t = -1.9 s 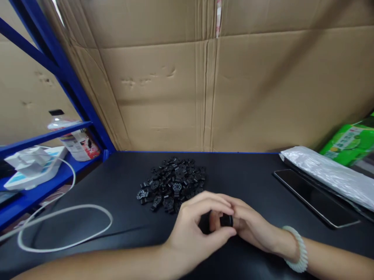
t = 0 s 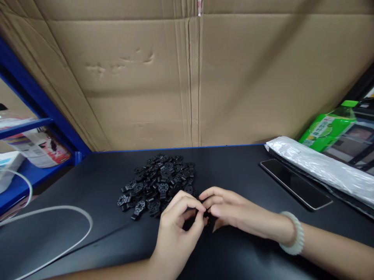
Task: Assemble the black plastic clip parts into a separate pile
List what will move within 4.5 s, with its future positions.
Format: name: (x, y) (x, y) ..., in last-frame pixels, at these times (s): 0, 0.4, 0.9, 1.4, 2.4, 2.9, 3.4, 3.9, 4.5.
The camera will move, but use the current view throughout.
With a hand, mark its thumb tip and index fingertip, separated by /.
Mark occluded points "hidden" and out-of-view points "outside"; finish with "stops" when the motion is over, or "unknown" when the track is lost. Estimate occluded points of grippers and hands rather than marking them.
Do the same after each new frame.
black plastic clip: (207, 213) (211, 203) (215, 163) stops
black plastic clip: hidden hidden hidden hidden (210, 215) (214, 221) (218, 229) (220, 216) (219, 196)
left hand: (202, 212)/(208, 217) (198, 206)/(205, 211) (216, 250)/(234, 262) (216, 249)/(233, 262) (212, 225)/(215, 214) (218, 228)/(225, 218) (217, 231)/(232, 227) (211, 220)/(218, 214) (209, 222)/(219, 214)
right hand: (210, 217)/(202, 203) (213, 214)/(203, 201) (209, 188)/(200, 179) (187, 206)/(188, 196) (212, 213)/(204, 206) (221, 233)/(196, 214) (223, 237)/(205, 229) (229, 231)/(203, 209) (222, 193)/(216, 191)

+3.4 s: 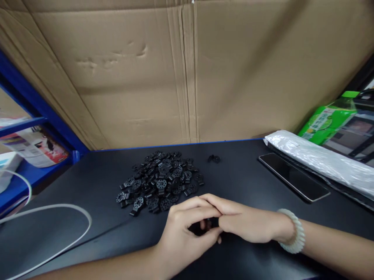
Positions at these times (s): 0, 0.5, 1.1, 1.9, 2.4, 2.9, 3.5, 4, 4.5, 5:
black plastic clip: (213, 222) (215, 210) (215, 191) (211, 163) (211, 163) (211, 163) hidden hidden hidden hidden
black plastic clip: hidden hidden hidden (205, 183) (198, 202) (202, 201) (212, 216) (213, 224) (204, 202) (220, 163)
left hand: (215, 225)/(229, 220) (208, 214)/(216, 208) (206, 217)/(216, 208) (208, 231)/(223, 230) (202, 209)/(199, 198) (203, 208)/(201, 195) (210, 219)/(221, 212) (209, 218)/(222, 216) (197, 199)/(201, 196) (209, 225)/(227, 214)
right hand: (220, 230)/(202, 223) (226, 224)/(200, 204) (220, 188)/(213, 186) (201, 182)/(201, 181) (204, 205)/(200, 203) (207, 209)/(210, 199) (217, 225)/(194, 209) (222, 232)/(195, 218) (206, 213)/(197, 192) (226, 164)/(224, 163)

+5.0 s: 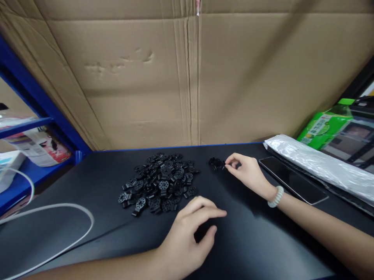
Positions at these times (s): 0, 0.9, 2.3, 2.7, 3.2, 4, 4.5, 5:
black plastic clip: hidden (206, 195) (209, 210) (209, 210) (209, 208) (204, 200) (220, 163) hidden
left hand: (211, 226)/(228, 215) (213, 227)/(223, 223) (212, 216)/(215, 207) (214, 218)/(215, 208) (214, 214)/(217, 204) (195, 194)/(199, 189) (205, 206)/(207, 198) (208, 211)/(211, 203)
right hand: (227, 166)/(225, 166) (209, 200)/(207, 191) (210, 211)/(198, 199) (210, 212)/(190, 194) (208, 206)/(190, 190) (216, 209)/(195, 184) (226, 164)/(217, 159) (209, 166)/(206, 164)

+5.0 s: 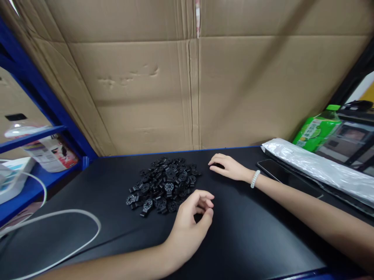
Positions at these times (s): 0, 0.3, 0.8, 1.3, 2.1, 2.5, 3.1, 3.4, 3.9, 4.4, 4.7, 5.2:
black plastic clip: hidden hidden (198, 172) (209, 205) (217, 215) (218, 217) (219, 214) (219, 189) hidden hidden hidden hidden
black plastic clip: hidden hidden hidden hidden hidden hidden hidden hidden hidden (201, 194) (206, 200) (216, 213)
left hand: (211, 209)/(214, 201) (216, 217)/(222, 217) (218, 230)/(229, 231) (213, 210)/(213, 201) (225, 222)/(229, 212) (227, 223)/(233, 218) (215, 204)/(219, 204) (208, 202)/(212, 194) (220, 247)/(238, 246) (220, 253)/(239, 254) (210, 220)/(216, 212) (219, 221)/(217, 209)
right hand: (211, 168)/(208, 167) (212, 157)/(208, 160) (203, 177)/(203, 176) (213, 212)/(211, 202) (224, 226)/(203, 204) (222, 226)/(205, 211) (225, 225)/(198, 195) (227, 196)/(209, 180) (211, 192)/(198, 183) (204, 202)/(199, 194) (207, 198)/(207, 196) (217, 219)/(205, 204)

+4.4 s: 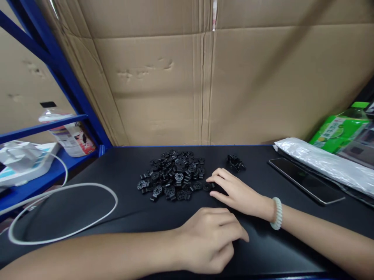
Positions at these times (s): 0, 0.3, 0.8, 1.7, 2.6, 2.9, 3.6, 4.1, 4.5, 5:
black plastic clip: (209, 186) (214, 191) (224, 202) (226, 209) (226, 210) (227, 203) (236, 159) hidden hidden hidden
black plastic clip: hidden hidden hidden hidden hidden hidden hidden hidden (210, 190) (219, 190)
left hand: (228, 240)/(248, 243) (219, 207)/(226, 198) (228, 209)/(226, 197) (233, 216)/(239, 207) (231, 219)/(237, 211) (224, 204)/(229, 197) (225, 212)/(239, 207) (239, 247)/(258, 252) (244, 246)/(260, 255) (221, 203)/(222, 193)
right hand: (213, 192)/(207, 185) (216, 187)/(215, 187) (227, 206)/(214, 191) (236, 218)/(207, 203) (236, 221)/(221, 210) (233, 215)/(212, 196) (245, 165)/(232, 151) (214, 196)/(198, 186) (212, 195)/(206, 188) (220, 195)/(218, 187)

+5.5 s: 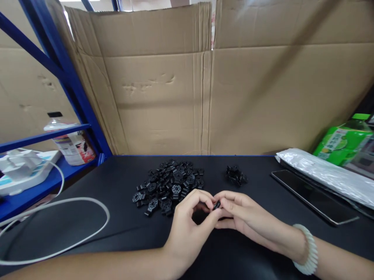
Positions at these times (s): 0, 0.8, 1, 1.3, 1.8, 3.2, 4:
black plastic clip: (216, 205) (223, 220) (225, 226) (224, 229) (224, 202) hidden hidden
heap of black plastic clip parts: (171, 187) (171, 187) (171, 187) (171, 187) (171, 187) (183, 189) (183, 190)
left hand: (219, 210)/(214, 213) (228, 232)/(230, 216) (231, 237)/(236, 224) (227, 235)/(239, 229) (213, 208)/(217, 199) (179, 168)/(177, 160) (186, 159)/(186, 155)
right hand: (219, 199)/(214, 206) (227, 230)/(215, 209) (231, 237)/(214, 216) (229, 237)/(214, 224) (234, 208)/(221, 195) (260, 155)/(254, 154) (266, 154)/(258, 153)

